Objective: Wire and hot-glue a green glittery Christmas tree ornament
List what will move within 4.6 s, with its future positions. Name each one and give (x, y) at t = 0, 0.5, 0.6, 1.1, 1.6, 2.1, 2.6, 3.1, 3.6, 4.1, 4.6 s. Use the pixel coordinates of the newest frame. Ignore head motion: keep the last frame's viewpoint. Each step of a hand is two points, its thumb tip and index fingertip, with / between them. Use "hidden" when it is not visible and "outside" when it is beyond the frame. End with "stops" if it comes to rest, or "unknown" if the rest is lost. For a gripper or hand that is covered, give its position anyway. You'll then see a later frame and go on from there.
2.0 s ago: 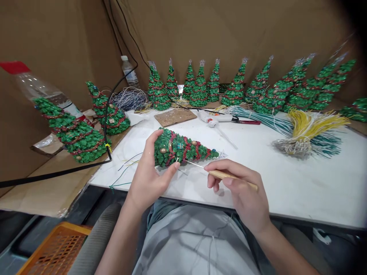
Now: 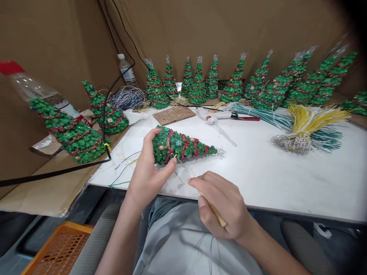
wooden-handled awl: (206, 201) (234, 181) (242, 162) (250, 150) (249, 157) stops
red-handled thread snips: (247, 118) (247, 118) (247, 118) (247, 118) (240, 116) (248, 117) (200, 164) (195, 171) (193, 173) stops
right hand: (202, 200)/(187, 188) (225, 179)/(216, 165) (234, 168)/(228, 154) (248, 150)/(239, 149) (245, 119)/(240, 119) (255, 120)/(251, 120) (200, 167)/(197, 166) (189, 171)/(190, 175) (187, 172)/(193, 187) (183, 176)/(192, 192) (185, 173)/(198, 192)

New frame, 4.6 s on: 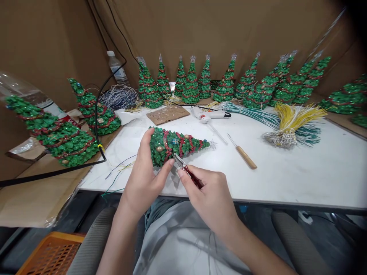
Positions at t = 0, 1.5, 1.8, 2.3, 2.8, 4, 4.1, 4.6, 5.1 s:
green glittery Christmas tree ornament: (174, 145) (174, 145) (174, 146) (174, 146) (172, 146) (166, 148) stops
red-handled thread snips: (189, 172) (250, 146) (256, 146) (260, 153) stops
left hand: (174, 159)/(156, 128) (177, 159)/(155, 129) (176, 158)/(155, 129) (175, 157)/(156, 133) (176, 156)/(156, 134) (147, 145)/(157, 146) (148, 142)/(159, 146) (154, 142)/(165, 152) (151, 142)/(162, 147)
right hand: (182, 172)/(195, 190) (244, 147)/(246, 151) (251, 147)/(256, 156) (233, 144)/(229, 139) (188, 150)/(179, 147) (180, 156)/(177, 160) (180, 156)/(178, 160) (178, 157)/(173, 162) (183, 154)/(178, 161)

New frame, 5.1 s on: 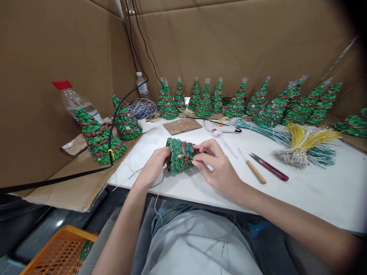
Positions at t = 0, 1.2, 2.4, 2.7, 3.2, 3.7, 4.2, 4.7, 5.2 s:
left hand: (172, 148)/(179, 153) (172, 159)/(166, 166) (145, 136)/(159, 157) (147, 140)/(157, 159) (146, 141)/(153, 159) (150, 142)/(156, 162) (148, 143)/(157, 163) (148, 143)/(154, 164) (147, 145)/(153, 165)
right hand: (199, 161)/(195, 166) (194, 156)/(183, 142) (189, 164)/(182, 146) (188, 164)/(182, 146) (188, 163)/(182, 146) (191, 160)/(181, 146) (190, 163)/(182, 146) stops

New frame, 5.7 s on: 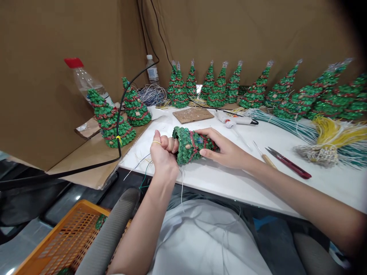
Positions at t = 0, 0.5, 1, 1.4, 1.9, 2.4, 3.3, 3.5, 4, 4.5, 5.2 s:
green glittery Christmas tree ornament: (192, 144) (193, 145) (193, 144) (194, 143) (194, 143) (193, 143) (199, 134) (200, 132) (204, 128) stops
red-handled thread snips: (290, 164) (290, 164) (290, 164) (290, 164) (290, 164) (290, 164) (290, 164) (290, 164) (282, 147) (281, 150) hidden
white hot glue gun: (231, 119) (231, 119) (231, 119) (231, 119) (231, 119) (231, 119) (231, 119) (231, 119) (231, 119) (232, 117) (227, 113)
left hand: (156, 132)/(161, 150) (158, 129)/(164, 149) (154, 133)/(160, 151) (157, 129)/(164, 148) (159, 126)/(166, 146) (161, 126)/(163, 147) (175, 108)/(170, 120) (181, 104)/(174, 114) (190, 101)/(183, 109) (186, 104)/(187, 107) (180, 108)/(175, 116)
right hand: (200, 153)/(194, 133) (201, 152)/(195, 133) (200, 152)/(195, 134) (202, 151)/(194, 132) (200, 150)/(193, 130) (201, 150)/(194, 131) (221, 135)/(214, 108) (255, 127)/(247, 106) (283, 148)/(269, 143) (253, 123)/(241, 116) (237, 114)/(229, 110)

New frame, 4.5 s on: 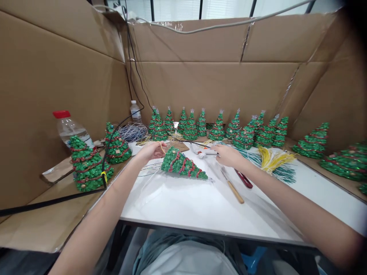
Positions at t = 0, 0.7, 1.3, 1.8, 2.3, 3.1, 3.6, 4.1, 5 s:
white hot glue gun: (204, 151) (200, 148) (204, 141) (204, 147) stops
left hand: (164, 144)/(166, 146) (159, 148)/(155, 155) (162, 151)/(161, 154) (170, 160)/(158, 162) (171, 162)/(158, 162) stops
right hand: (219, 156)/(210, 150) (207, 149)/(201, 145) (201, 152)/(209, 148) (206, 154)/(214, 151) (209, 156)/(215, 151) stops

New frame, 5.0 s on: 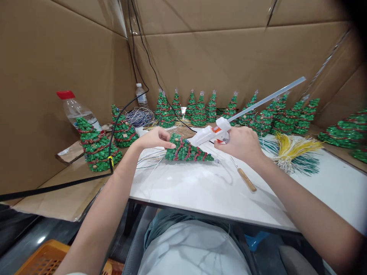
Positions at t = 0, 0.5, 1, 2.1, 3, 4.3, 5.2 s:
left hand: (176, 147)/(164, 148) (175, 148)/(163, 148) (175, 148)/(162, 147) (176, 148)/(162, 148) (176, 148)/(162, 148) (168, 159)/(170, 153) (168, 158)/(170, 154)
right hand: (218, 140)/(223, 137) (218, 142)/(222, 141) (216, 142)/(221, 141) (217, 142)/(222, 140) (217, 142)/(222, 141) (223, 135)/(229, 138) (225, 135)/(223, 132)

